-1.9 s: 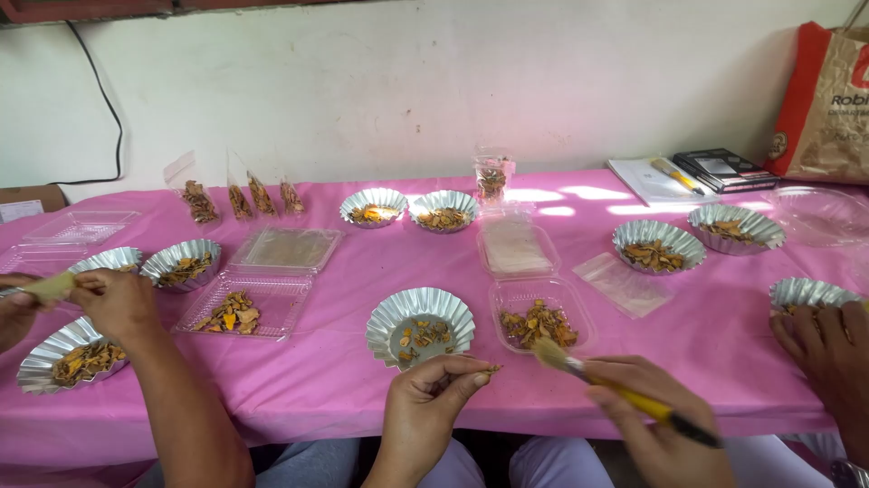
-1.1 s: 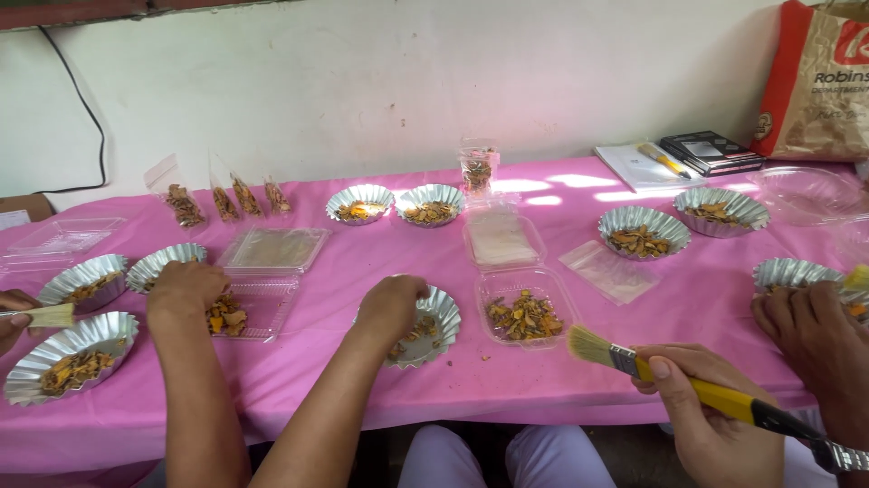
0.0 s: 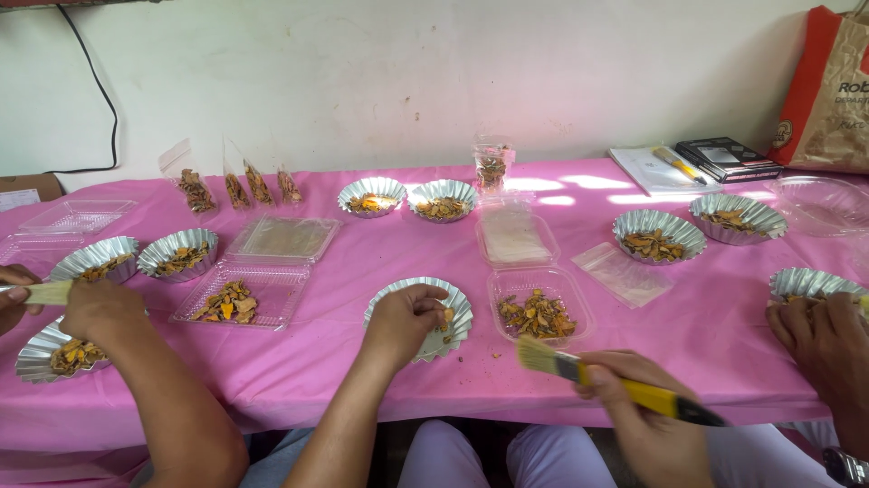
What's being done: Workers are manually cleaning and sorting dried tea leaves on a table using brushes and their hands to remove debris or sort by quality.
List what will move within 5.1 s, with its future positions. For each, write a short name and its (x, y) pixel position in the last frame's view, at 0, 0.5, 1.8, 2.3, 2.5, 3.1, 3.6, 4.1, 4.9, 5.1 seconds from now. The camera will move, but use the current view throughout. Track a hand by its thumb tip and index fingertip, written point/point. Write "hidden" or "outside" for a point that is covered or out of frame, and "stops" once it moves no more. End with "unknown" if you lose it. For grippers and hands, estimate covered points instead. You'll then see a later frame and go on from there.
yellow-handled paintbrush: (618, 385) (573, 375) (559, 382) (592, 398) (615, 395) (590, 414) (659, 401) (723, 402) (679, 405) (683, 404)
small dried leaf piece: (447, 316) (478, 331) (527, 365) (492, 351) (498, 349) (491, 348) hidden hidden hidden hidden
left hand: (444, 313)/(449, 300) (478, 331)/(470, 308) (521, 371)/(526, 362) (492, 352)/(503, 351) (489, 351)/(498, 352) (485, 348)/(493, 352) (516, 314)/(495, 333) (432, 294)/(457, 282) (396, 346)/(408, 345) (392, 324)/(413, 326)
right hand: (595, 371)/(577, 365) (545, 369)/(535, 354) (536, 370)/(527, 376) (562, 391)/(552, 380) (587, 390)/(579, 368) (561, 392)/(550, 389) (627, 379)/(613, 384) (688, 370)/(668, 376) (651, 378)/(631, 386) (652, 378)/(634, 384)

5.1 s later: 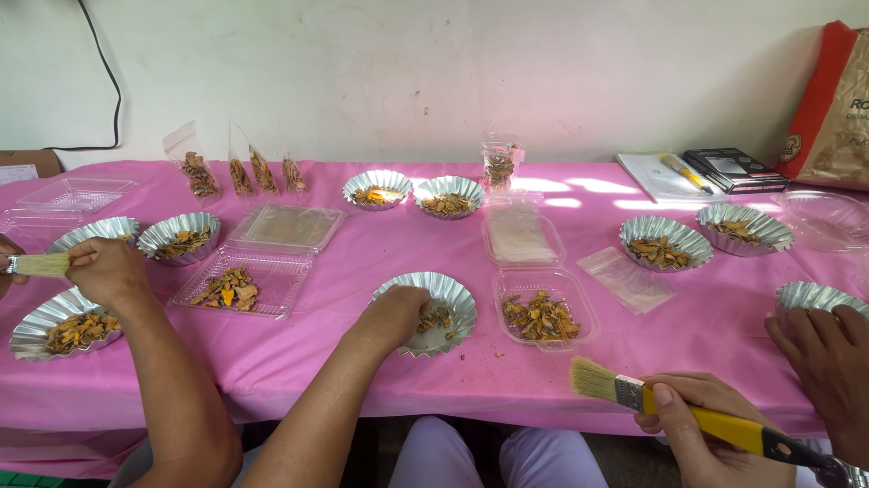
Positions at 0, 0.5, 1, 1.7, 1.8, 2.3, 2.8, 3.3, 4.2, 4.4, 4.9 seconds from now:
yellow-handled paintbrush: (693, 413) (593, 369) (567, 383) (555, 378) (562, 377) (581, 392) (618, 409) (603, 415) (695, 418) (660, 415) (659, 418)
small dried leaf piece: hidden (487, 333) (491, 329) (523, 346) (527, 347) (514, 354) (508, 355) hidden hidden hidden hidden
left hand: (395, 320)/(416, 323) (482, 330)/(485, 312) (490, 326)/(487, 304) (519, 353)/(529, 331) (520, 351)/(529, 333) (514, 359)/(518, 342) (504, 353)/(510, 341) (494, 350)/(491, 316) (439, 287)/(455, 287) (441, 308)/(423, 315) (428, 314)/(426, 307)
right hand: (662, 386)/(642, 391) (569, 359)/(559, 343) (536, 376)/(527, 371) (533, 364)/(521, 359) (538, 362)/(531, 359) (548, 383)/(545, 365) (587, 390)/(571, 395) (566, 396)/(557, 383) (663, 393)/(646, 388) (631, 394)/(618, 397) (631, 396)/(616, 398)

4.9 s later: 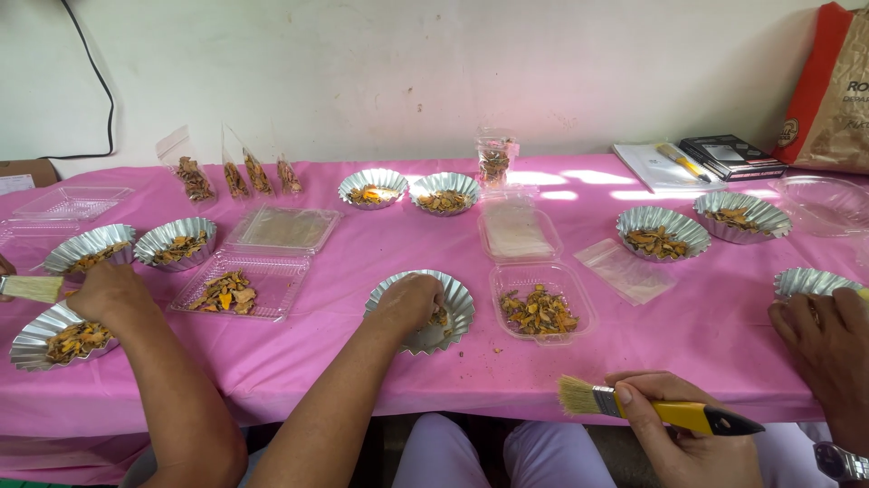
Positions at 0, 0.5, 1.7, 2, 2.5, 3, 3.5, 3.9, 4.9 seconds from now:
yellow-handled paintbrush: (656, 409) (632, 389) (570, 354) (606, 348) (547, 357) (545, 364) (657, 397) (637, 388) (729, 377)
small dried leaf piece: hidden (445, 287) (480, 333) (487, 331) (508, 333) (512, 346) (509, 344) (499, 347) hidden
left hand: (425, 312)/(423, 304) (437, 293)/(441, 296) (476, 332)/(482, 322) (478, 338)/(483, 331) (494, 345)/(500, 336) (506, 345)/(510, 337) (500, 340)/(504, 339) (490, 340)/(496, 345) (478, 278)/(496, 277)
right hand: (627, 389)/(612, 391) (601, 368)/(584, 364) (544, 341)/(537, 335) (582, 326)/(567, 325) (527, 341)/(515, 342) (530, 339)/(525, 342) (622, 374)/(615, 348) (602, 381)/(592, 352) (701, 345)/(689, 346)

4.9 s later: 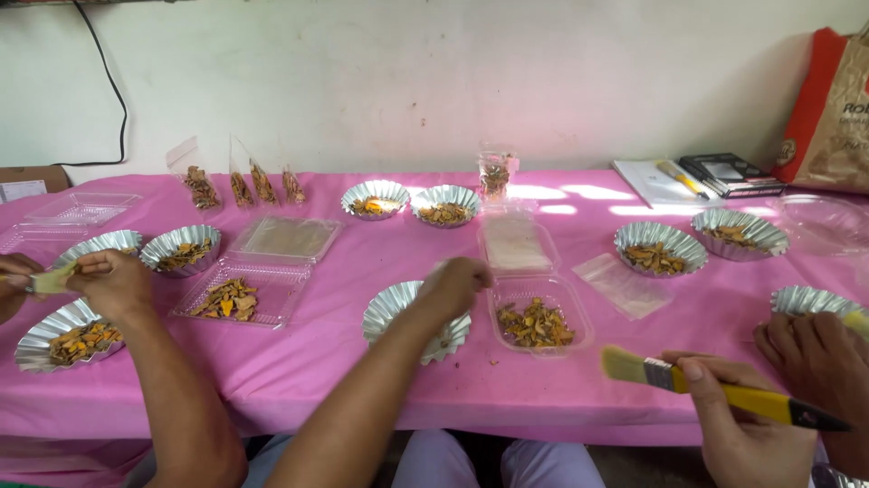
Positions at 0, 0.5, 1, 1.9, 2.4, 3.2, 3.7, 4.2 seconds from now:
yellow-handled paintbrush: (720, 392) (674, 392) (663, 394) (561, 363) (549, 364) (544, 371) (542, 377) (593, 388)
small dried leaf piece: hidden hidden hidden (478, 329) (483, 327) (514, 351) (513, 353) (498, 349)
left hand: (476, 289)/(493, 289) (421, 329)/(429, 332) (438, 297)/(438, 301) (476, 333)/(478, 322) (480, 328)/(459, 274) (510, 357)/(516, 347) (510, 356)/(516, 354) (495, 350)/(498, 355)
right hand: (692, 360)/(680, 361) (644, 362)/(630, 366) (633, 366)/(618, 365) (532, 353)/(527, 340) (527, 350)/(524, 361) (519, 360)/(512, 358) (517, 365)/(505, 363) (564, 373)/(551, 371)

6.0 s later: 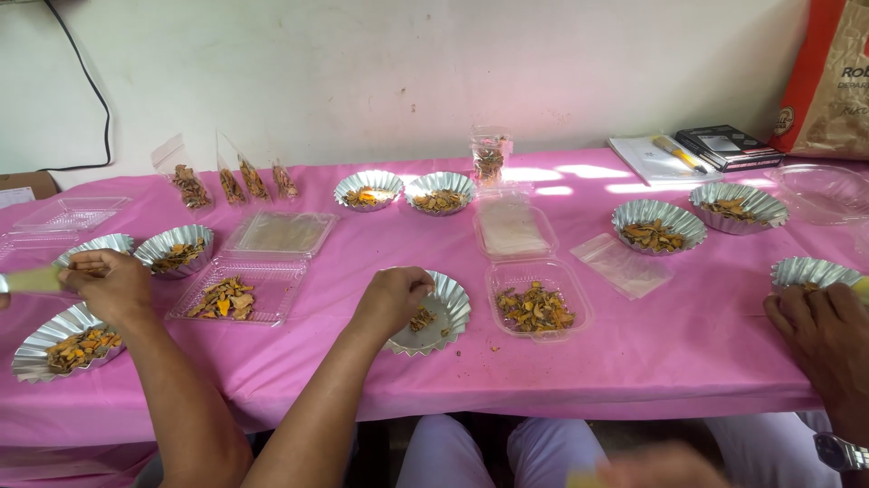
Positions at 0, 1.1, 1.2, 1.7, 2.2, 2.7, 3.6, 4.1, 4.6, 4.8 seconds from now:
yellow-handled paintbrush: (587, 479) (571, 327) (546, 312) (560, 333) (546, 347) (680, 361) (669, 372) (598, 367) (518, 341) (520, 340)
small dried leaf piece: hidden hidden hidden hidden hidden hidden hidden (445, 303) (415, 293) (419, 295)
left hand: (423, 286)/(432, 290) (469, 295)/(473, 299) (475, 298)/(480, 306) (472, 297)/(477, 300) (479, 308)/(483, 312) (535, 284)/(515, 301) (403, 317)/(422, 312) (435, 304)/(445, 291) (407, 294)/(415, 286) (410, 296)/(419, 290)
right hand: (818, 305)/(801, 313) (547, 333)/(539, 303) (530, 324)/(521, 302) (545, 310)/(536, 337) (532, 325)/(534, 365) (669, 333)/(643, 344) (658, 341)/(631, 352) (585, 351)/(569, 352) (500, 330)/(493, 346) (504, 329)/(496, 340)

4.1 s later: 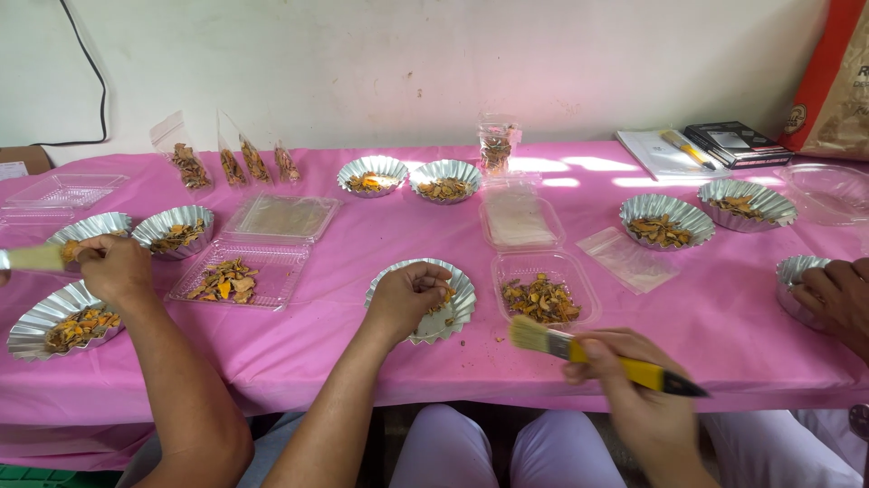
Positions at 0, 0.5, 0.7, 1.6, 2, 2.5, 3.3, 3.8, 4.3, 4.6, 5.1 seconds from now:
yellow-handled paintbrush: (606, 359) (525, 332) (528, 331) (537, 305) (532, 313) (543, 329) (546, 337) (562, 340) (617, 343) (662, 338) (741, 378)
small dried leaf piece: (448, 293) (417, 281) (422, 283) (455, 286) (454, 287) (470, 286) (517, 311) (511, 308) (497, 295) hidden hidden
left hand: (439, 293)/(449, 280) (410, 283)/(418, 275) (413, 284)/(422, 279) (455, 286)/(448, 265) (456, 286)/(443, 258) (464, 284)/(445, 247) (512, 318)/(498, 267) (506, 309)/(496, 275) (497, 300)/(486, 270) (540, 277)/(536, 255) (480, 325)/(491, 318)
right hand: (593, 343)/(576, 344) (508, 320)/(500, 336) (512, 319)/(503, 330) (520, 298)/(510, 305) (520, 302)/(510, 302) (523, 310)/(521, 333) (526, 321)/(525, 311) (536, 327)/(534, 309) (589, 331)/(581, 321) (638, 326)/(630, 324) (717, 346)/(704, 345)

